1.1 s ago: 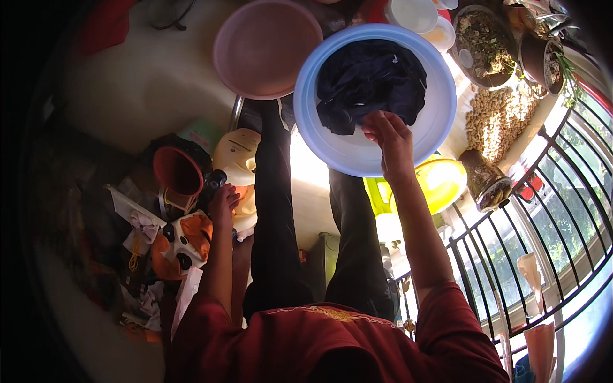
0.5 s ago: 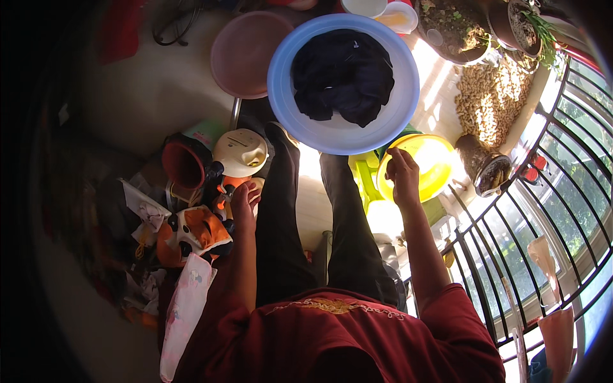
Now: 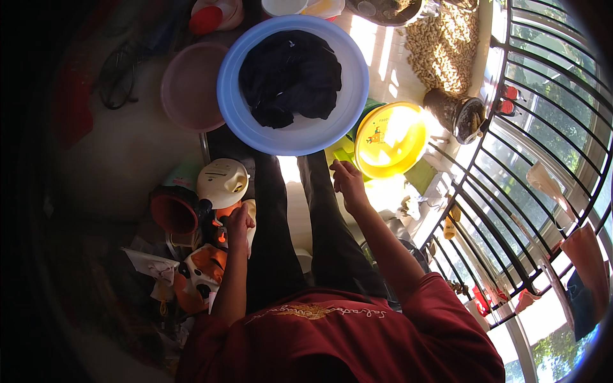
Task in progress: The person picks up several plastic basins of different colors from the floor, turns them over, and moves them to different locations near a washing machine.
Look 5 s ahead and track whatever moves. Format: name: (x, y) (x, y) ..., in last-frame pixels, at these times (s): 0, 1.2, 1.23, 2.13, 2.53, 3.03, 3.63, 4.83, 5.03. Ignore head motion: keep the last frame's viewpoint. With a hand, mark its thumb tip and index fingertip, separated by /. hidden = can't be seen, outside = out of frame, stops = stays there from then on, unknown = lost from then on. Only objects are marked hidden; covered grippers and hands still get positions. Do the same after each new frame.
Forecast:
lime green plastic stool: (377, 189) (377, 189) (377, 189) (332, 209) (350, 211) (344, 211) (357, 224) (338, 237) (336, 237)
left hand: (244, 205)/(244, 219) (281, 220)/(283, 226) (285, 218)/(286, 224) (306, 187)/(306, 194) (310, 183)/(308, 191) (306, 185)/(305, 191) (360, 221)/(363, 210) (352, 269)/(359, 257) (337, 248)/(343, 235)
right hand: (337, 162)/(332, 170) (398, 200)/(399, 193) (400, 197)/(401, 190) (362, 213)/(360, 209) (374, 205)/(375, 204) (347, 209)/(347, 213) (378, 241)/(381, 238) (362, 261)/(353, 252) (358, 259)/(351, 250)

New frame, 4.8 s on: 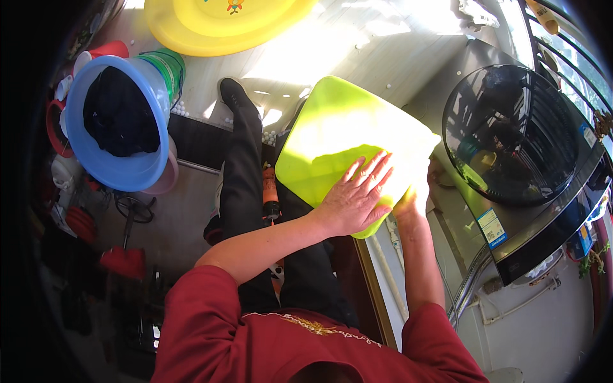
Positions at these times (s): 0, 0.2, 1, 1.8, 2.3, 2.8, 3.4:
lime green plastic stool: (350, 148) (351, 148) (347, 127) (298, 109) (272, 103) (315, 97) (354, 98)
left hand: (387, 205)/(393, 170) (336, 183)/(334, 150) (276, 100)/(298, 102) (254, 137)/(260, 139) (185, 132)/(196, 127) (263, 106)/(262, 109) (318, 109)/(323, 117)
right hand: (425, 160)/(402, 150) (416, 160)/(396, 150) (396, 134)/(390, 130) (339, 94)/(343, 96) (261, 102)/(274, 103) (332, 78)/(342, 75) (367, 65)/(383, 67)

